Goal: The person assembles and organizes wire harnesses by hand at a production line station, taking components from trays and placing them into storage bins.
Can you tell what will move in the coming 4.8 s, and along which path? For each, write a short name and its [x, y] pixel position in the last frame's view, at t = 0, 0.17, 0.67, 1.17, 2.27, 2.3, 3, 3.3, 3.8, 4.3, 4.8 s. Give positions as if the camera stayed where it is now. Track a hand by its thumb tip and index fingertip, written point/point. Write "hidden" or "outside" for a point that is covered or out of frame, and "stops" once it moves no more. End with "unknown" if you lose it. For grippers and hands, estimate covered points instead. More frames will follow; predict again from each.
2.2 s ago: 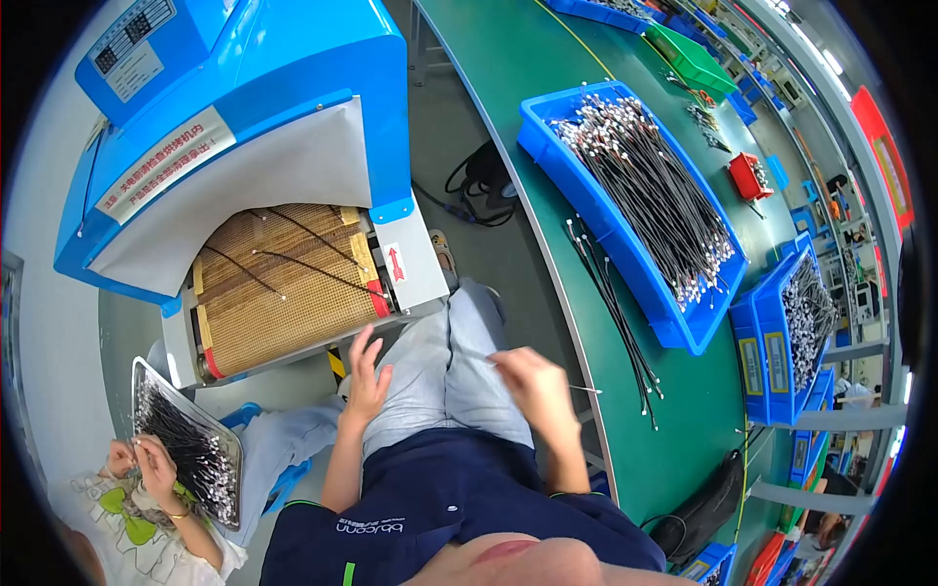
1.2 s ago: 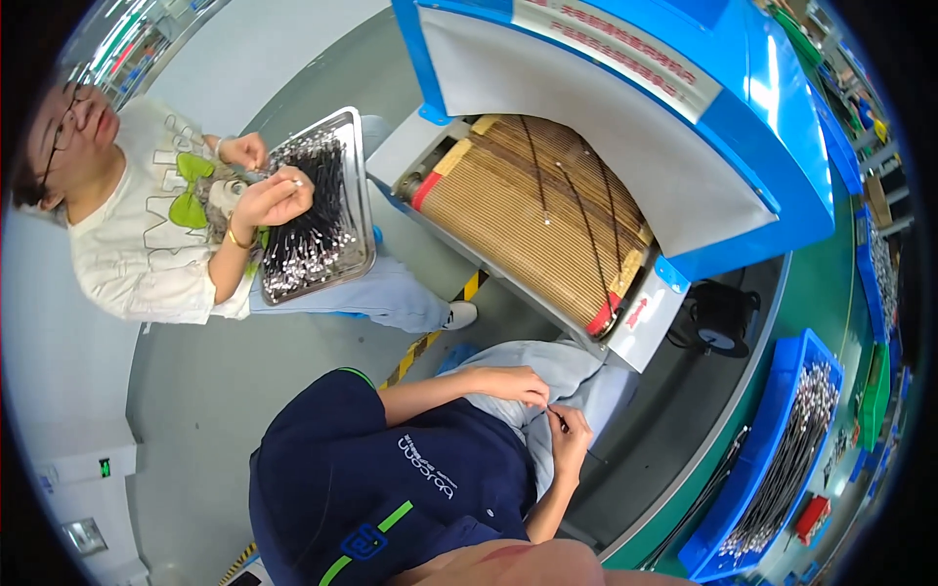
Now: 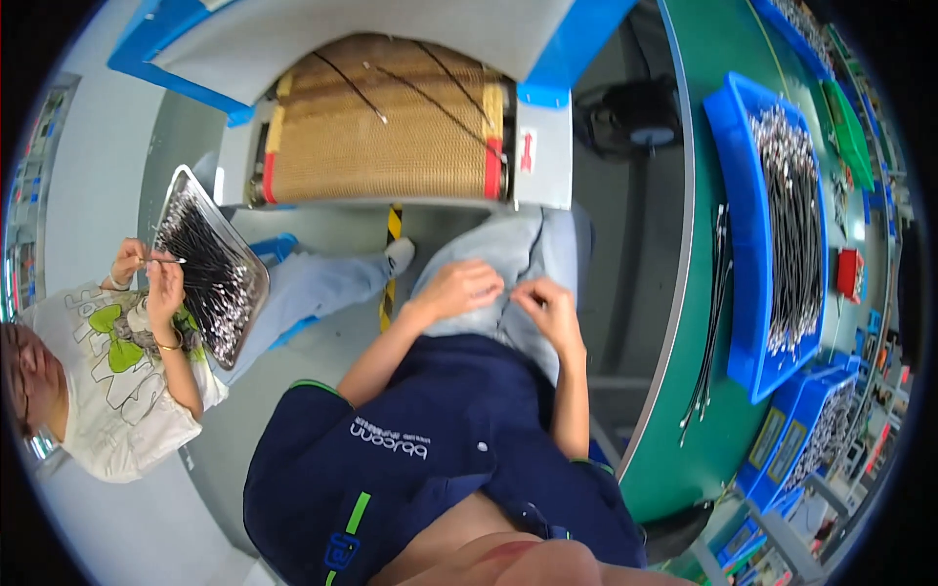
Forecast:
black cable with white connectors: [554, 308] [556, 295] [560, 299] [558, 294] [488, 257] [486, 256] [482, 261] [485, 261] [489, 265] [480, 250] [483, 249]
left hand: [497, 295]/[496, 291] [499, 290]/[498, 285] [496, 287]/[501, 280] [492, 283]/[497, 277] [430, 243]/[428, 239] [429, 241]/[427, 239] [428, 243]/[425, 241] [425, 243]/[423, 241] [420, 243]/[418, 240] [386, 236]/[385, 231] [377, 233]/[377, 226]
right hand: [515, 298]/[518, 293] [517, 292]/[521, 286] [513, 292]/[516, 283] [512, 287]/[518, 282] [589, 281]/[589, 274] [590, 281]/[590, 274] [601, 282]/[602, 276] [598, 282]/[600, 276] [595, 282]/[596, 279] [573, 282]/[578, 281] [567, 280]/[572, 279]

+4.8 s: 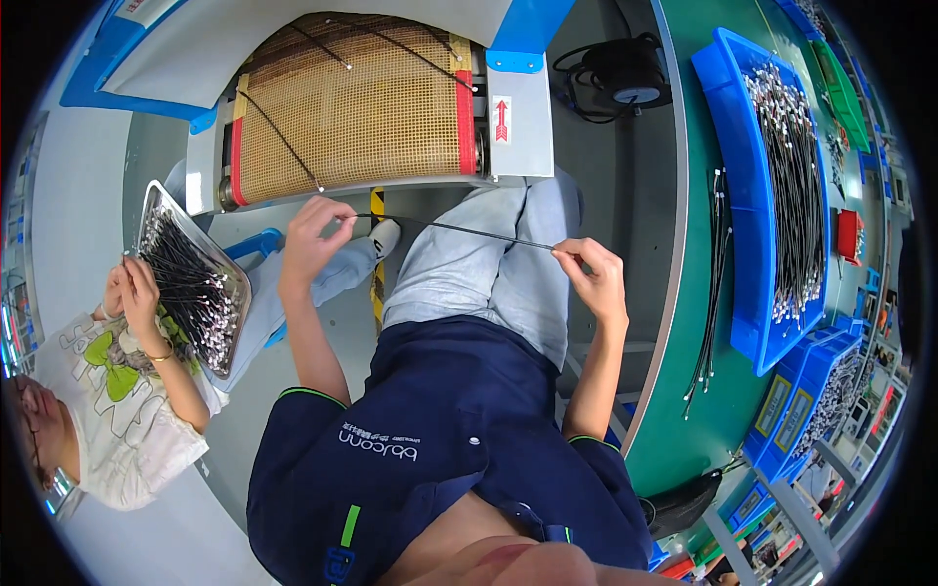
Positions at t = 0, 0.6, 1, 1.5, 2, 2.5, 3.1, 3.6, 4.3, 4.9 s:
black cable with white connectors: [457, 229] [403, 165] [379, 120] [376, 100] stops
black cable with white connectors: hidden hidden hidden hidden hidden [720, 274] [756, 309] [692, 247] [671, 241] [656, 252]
left hand: [349, 220]/[347, 213] [327, 135]/[324, 130] [328, 85]/[326, 80] [339, 108]/[340, 90] [403, 192]/[408, 175] [348, 171]/[327, 137] [560, 383]/[609, 383] outside outside [719, 561]/[764, 542]
right hand: [555, 250]/[560, 249] [490, 221]/[495, 216] [447, 195]/[456, 173] [710, 310]/[728, 305] [709, 309]/[720, 303] [723, 307]/[729, 302] [750, 321]/[758, 315] [698, 300]/[705, 289] [682, 288]/[688, 278] [665, 290]/[668, 277]

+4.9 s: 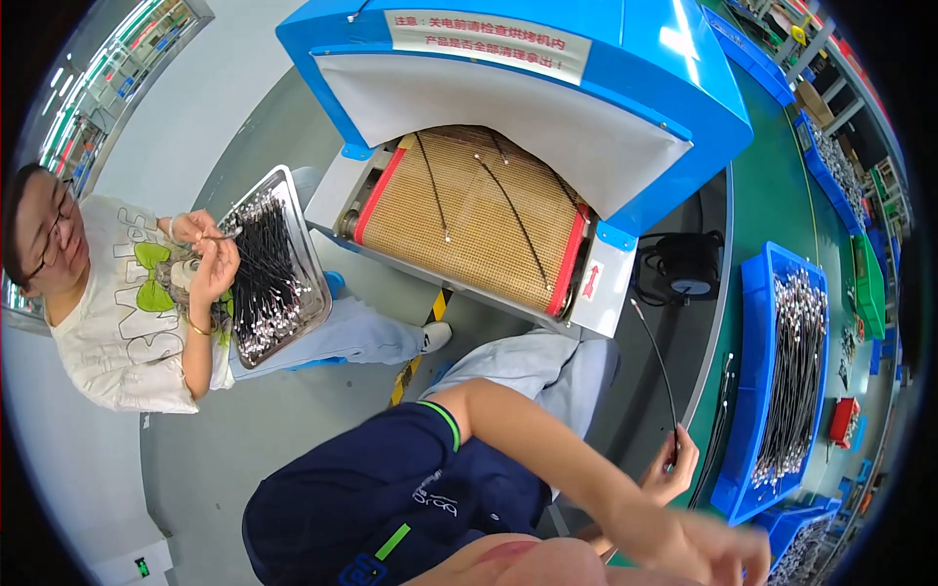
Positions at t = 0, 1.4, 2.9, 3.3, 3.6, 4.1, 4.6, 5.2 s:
black cable with white connectors: [673, 407] [626, 404] [608, 390] [585, 363] [587, 348] [577, 343] [563, 347] [568, 348]
left hand: [712, 582]/[742, 584] [544, 370]/[550, 364] [541, 378]/[546, 371] [519, 348]/[523, 343] [484, 312]/[487, 307] [471, 303]/[472, 298] [474, 311]/[473, 307] [461, 304]/[462, 299]
right hand: [671, 438]/[678, 428] [565, 384]/[568, 375] [560, 386]/[565, 384] [582, 395]/[587, 392] [609, 406]/[615, 402] [617, 398]/[623, 392] [621, 400]/[626, 398] [613, 401]/[618, 401]

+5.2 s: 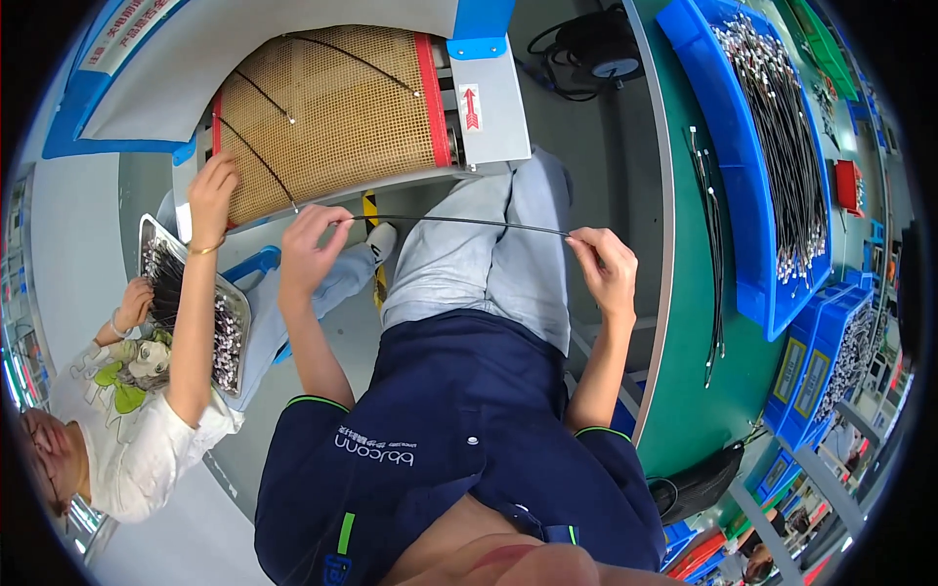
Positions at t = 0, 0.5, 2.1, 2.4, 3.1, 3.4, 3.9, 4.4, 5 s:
black cable with white connectors: [457, 220] [451, 222] [368, 95] stops
left hand: [347, 223]/[344, 217] [342, 221]/[338, 216] [333, 140]/[336, 123] unknown
right hand: [572, 238]/[578, 237] [559, 243]/[566, 241] [491, 211]/[495, 202] [526, 240]/[528, 239] [522, 234]/[523, 235] [522, 234]/[523, 235] [644, 241]/[648, 231] [715, 266]/[724, 265] [727, 268]/[732, 269]

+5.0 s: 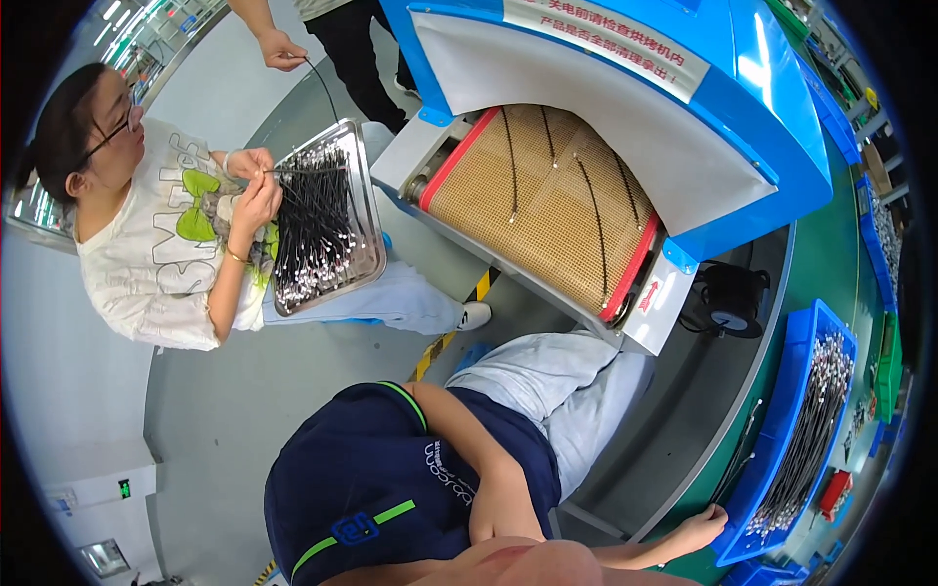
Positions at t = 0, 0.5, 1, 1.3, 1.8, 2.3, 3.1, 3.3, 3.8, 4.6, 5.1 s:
black cable with white connectors: [728, 476] [762, 481] [755, 500] [644, 428] [617, 419] [617, 433] [611, 436] [611, 436] [609, 428] [598, 383] [595, 376]
left hand: [485, 581]/outside outside outside [577, 471]/[590, 474] [562, 375]/[562, 365] [572, 399]/[576, 392] [575, 395]/[581, 388] [571, 397]/[580, 390] [570, 393]/[577, 387] [550, 335]/[553, 329] [542, 321]/[545, 315]
right hand: [714, 506]/[717, 508] [739, 511]/[743, 511] [739, 513]/[749, 508] [645, 440]/[651, 430] [616, 425]/[622, 418] [591, 409]/[594, 400] [580, 402]/[587, 398] [582, 404]/[588, 401] [586, 406]/[593, 406] [630, 435]/[637, 432] [629, 433]/[636, 429]

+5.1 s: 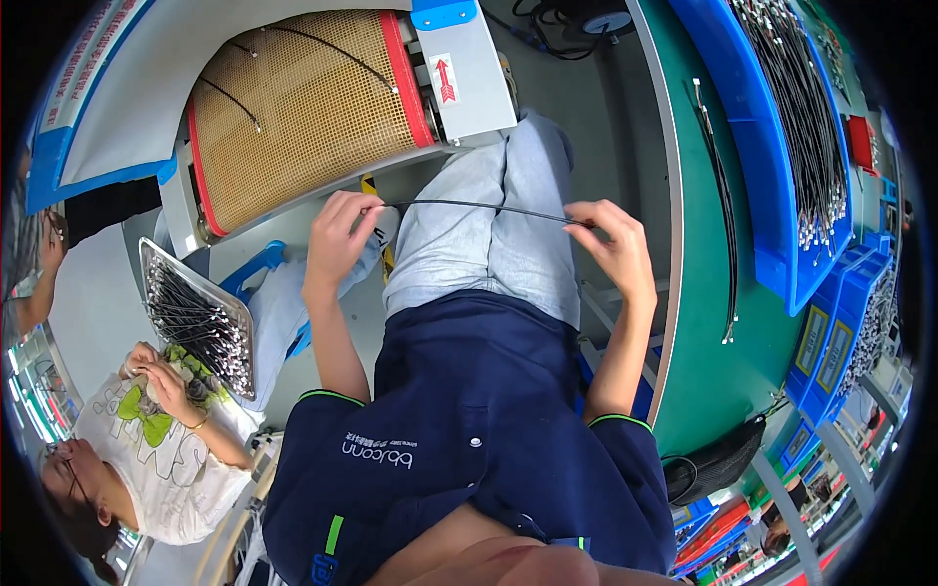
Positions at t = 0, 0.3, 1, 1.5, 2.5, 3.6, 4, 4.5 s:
black cable with white connectors: [476, 205] [472, 203] [464, 205] [349, 120] [322, 88] stops
black cable with white connectors: hidden hidden hidden hidden [710, 208] [514, 213] [526, 233] [543, 228]
left hand: [377, 210]/[373, 203] [362, 211]/[357, 204] [350, 215]/[348, 208] [263, 117]/[262, 114] [306, 125]/[310, 109] [406, 206]/[407, 209] [445, 227]/[446, 220] [468, 234]/[467, 228]
right hand: [571, 225]/[575, 216] [578, 221]/[583, 212] [575, 220]/[580, 216] [437, 161]/[444, 152] [714, 209]/[723, 214] [480, 214]/[479, 211] [473, 231]/[470, 222] [486, 231]/[485, 225]

